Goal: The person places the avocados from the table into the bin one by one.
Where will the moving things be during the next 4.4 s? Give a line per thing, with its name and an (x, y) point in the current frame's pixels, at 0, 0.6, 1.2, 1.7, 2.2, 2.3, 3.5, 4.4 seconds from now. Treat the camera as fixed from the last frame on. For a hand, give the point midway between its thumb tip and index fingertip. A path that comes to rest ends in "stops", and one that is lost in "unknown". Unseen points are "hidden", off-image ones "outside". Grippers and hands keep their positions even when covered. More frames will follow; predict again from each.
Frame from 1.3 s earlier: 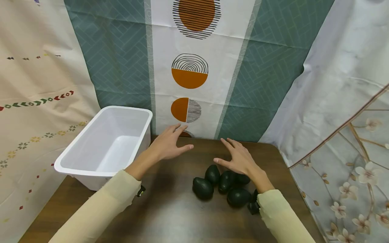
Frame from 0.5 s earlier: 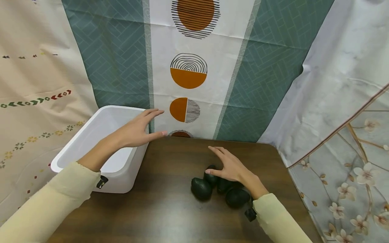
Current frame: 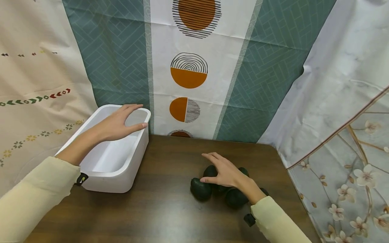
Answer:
white plastic bin: (106, 148) (106, 148) (106, 148) (106, 148) (109, 149) (110, 149) (119, 148) (118, 149)
dark green avocado: (201, 189) (201, 189) (201, 189) (199, 188) (199, 191) (199, 191) (196, 191) (190, 180)
left hand: (142, 115) (117, 115) (93, 120) (84, 126) (80, 132) (81, 132) (94, 132) (95, 132)
right hand: (200, 167) (197, 176) (195, 184) (195, 188) (195, 190) (195, 190) (193, 192) (185, 181)

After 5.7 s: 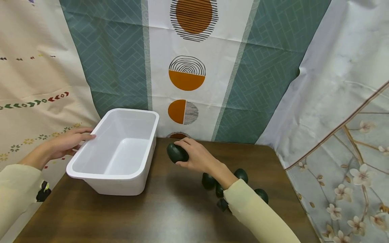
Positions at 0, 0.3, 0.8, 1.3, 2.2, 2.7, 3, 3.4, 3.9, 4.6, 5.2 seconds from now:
dark green avocado: (177, 153) (176, 148) (170, 142) (154, 138) (135, 143) (134, 146) (135, 142) (136, 135) (138, 132) (134, 151) (135, 173)
right hand: (173, 154) (171, 149) (165, 143) (150, 139) (131, 144) (129, 147) (131, 142) (134, 134) (138, 130) (141, 132) (147, 135)

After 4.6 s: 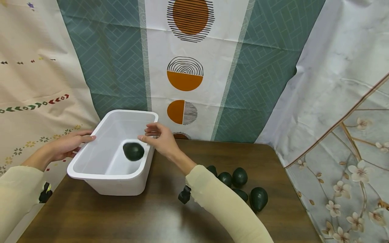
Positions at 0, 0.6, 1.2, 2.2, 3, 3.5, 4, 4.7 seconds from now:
dark green avocado: (133, 151) (134, 173) hidden hidden hidden hidden hidden hidden
right hand: (140, 132) (146, 136) (154, 139) (170, 144) (181, 151) (187, 153) (192, 158) (200, 168)

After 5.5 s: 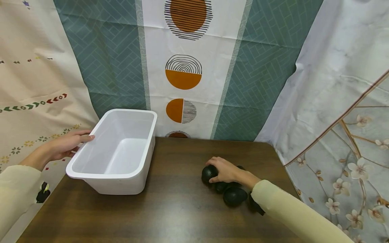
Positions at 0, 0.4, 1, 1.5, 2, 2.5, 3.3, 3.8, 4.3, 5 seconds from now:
dark green avocado: (210, 175) (209, 174) (207, 173) (206, 174) (205, 174) (205, 173) (195, 170) (185, 169) (176, 170) (169, 169)
right hand: (206, 174) (205, 173) (202, 173) (202, 173) (202, 173) (201, 173) (191, 170) (181, 170) (172, 172) (165, 170)

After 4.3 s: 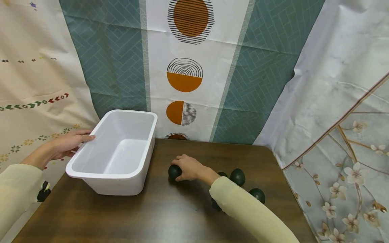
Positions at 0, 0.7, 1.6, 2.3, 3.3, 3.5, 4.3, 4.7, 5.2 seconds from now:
dark green avocado: (175, 171) (168, 170) (169, 157) (167, 147) (156, 141) (153, 142) (144, 144) (141, 146) (139, 141)
right hand: (171, 173) (164, 172) (163, 158) (160, 147) (148, 142) (145, 142) (134, 146) (131, 148) (128, 142)

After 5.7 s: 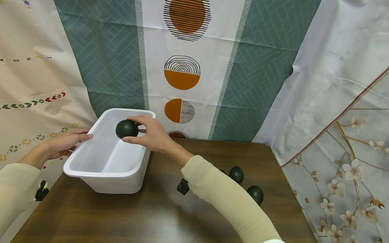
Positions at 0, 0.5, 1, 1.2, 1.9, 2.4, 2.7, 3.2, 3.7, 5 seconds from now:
dark green avocado: (127, 130) (126, 123) (127, 125) (128, 126) (129, 129) (128, 138) (117, 154) stops
right hand: (123, 130) (126, 120) (130, 122) (130, 123) (132, 126) (133, 126) (134, 127) (142, 129) (154, 134) (177, 146)

